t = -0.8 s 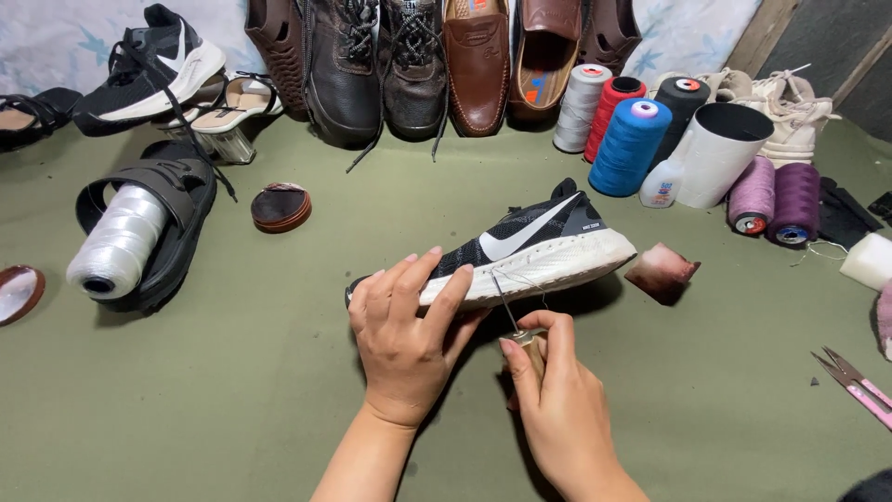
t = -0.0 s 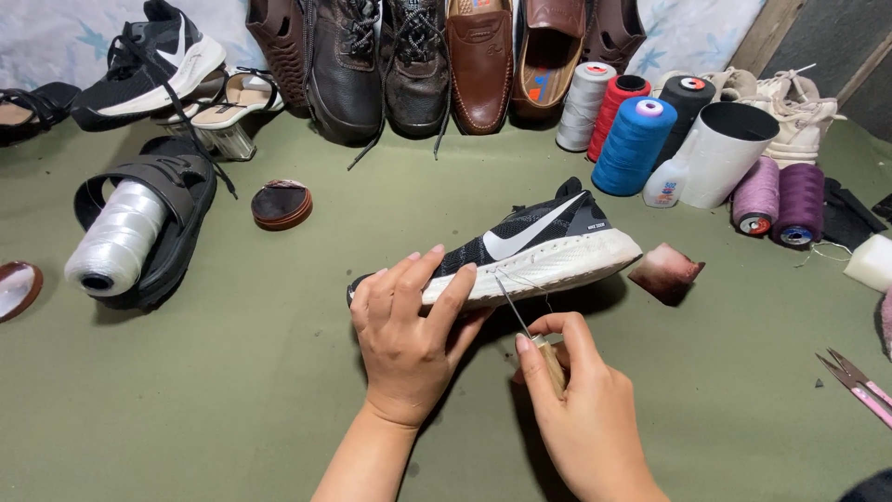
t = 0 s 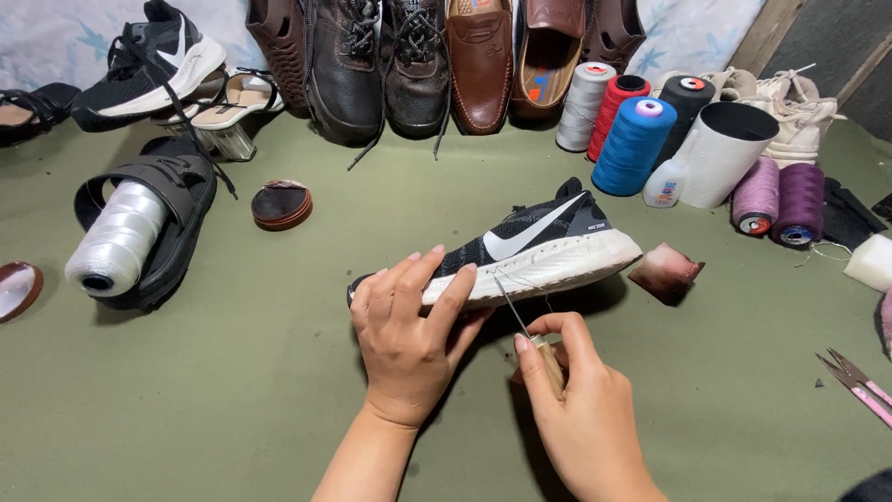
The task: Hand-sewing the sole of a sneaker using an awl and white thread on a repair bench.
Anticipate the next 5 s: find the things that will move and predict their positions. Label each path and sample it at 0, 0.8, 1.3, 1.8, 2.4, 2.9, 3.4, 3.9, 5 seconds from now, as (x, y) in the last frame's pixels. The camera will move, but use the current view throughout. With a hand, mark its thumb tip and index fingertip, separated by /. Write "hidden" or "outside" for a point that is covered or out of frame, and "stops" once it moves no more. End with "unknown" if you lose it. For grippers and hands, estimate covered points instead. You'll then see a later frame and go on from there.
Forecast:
wooden-handled awl: (541, 351) (525, 343) (521, 338) (516, 330) (505, 325) (522, 323) (588, 313) (719, 315) (690, 317)
strand of white thread: (545, 298) (540, 298) (530, 293) (505, 295) (492, 299) (497, 304) (541, 294) (634, 286) (544, 378)
right hand: (523, 345)/(529, 343) (515, 330)/(516, 341) (513, 325)/(511, 341) (513, 323)/(512, 337) (502, 319)/(502, 336) (513, 321)/(509, 337) (587, 302)/(581, 320) (740, 282)/(726, 293) (670, 306)/(679, 311)

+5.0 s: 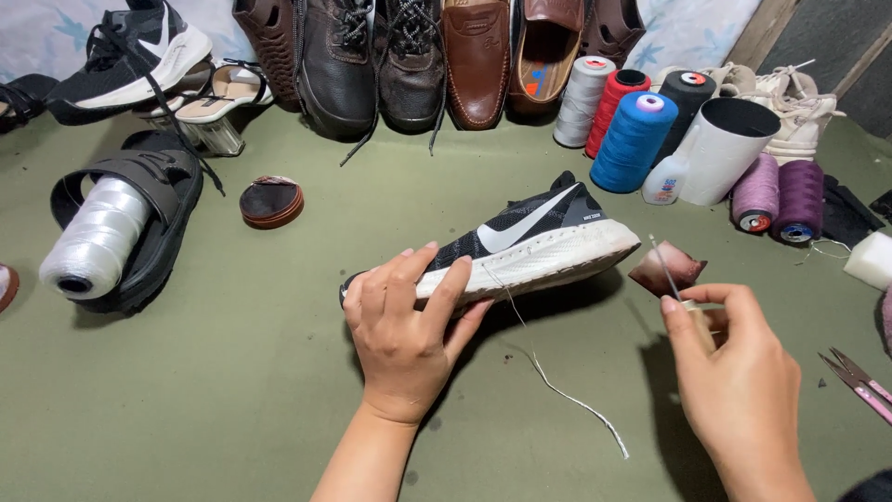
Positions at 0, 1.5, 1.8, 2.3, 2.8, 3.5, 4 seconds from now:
wooden-handled awl: (693, 315) (662, 333) (662, 334) (662, 334) (662, 335) (634, 327) (584, 351)
right hand: (673, 305)/(681, 309) (653, 343)/(659, 322) (654, 343)/(659, 321) (655, 344)/(659, 321) (654, 345)/(660, 321) (621, 336)/(630, 312) (599, 353)/(607, 321)

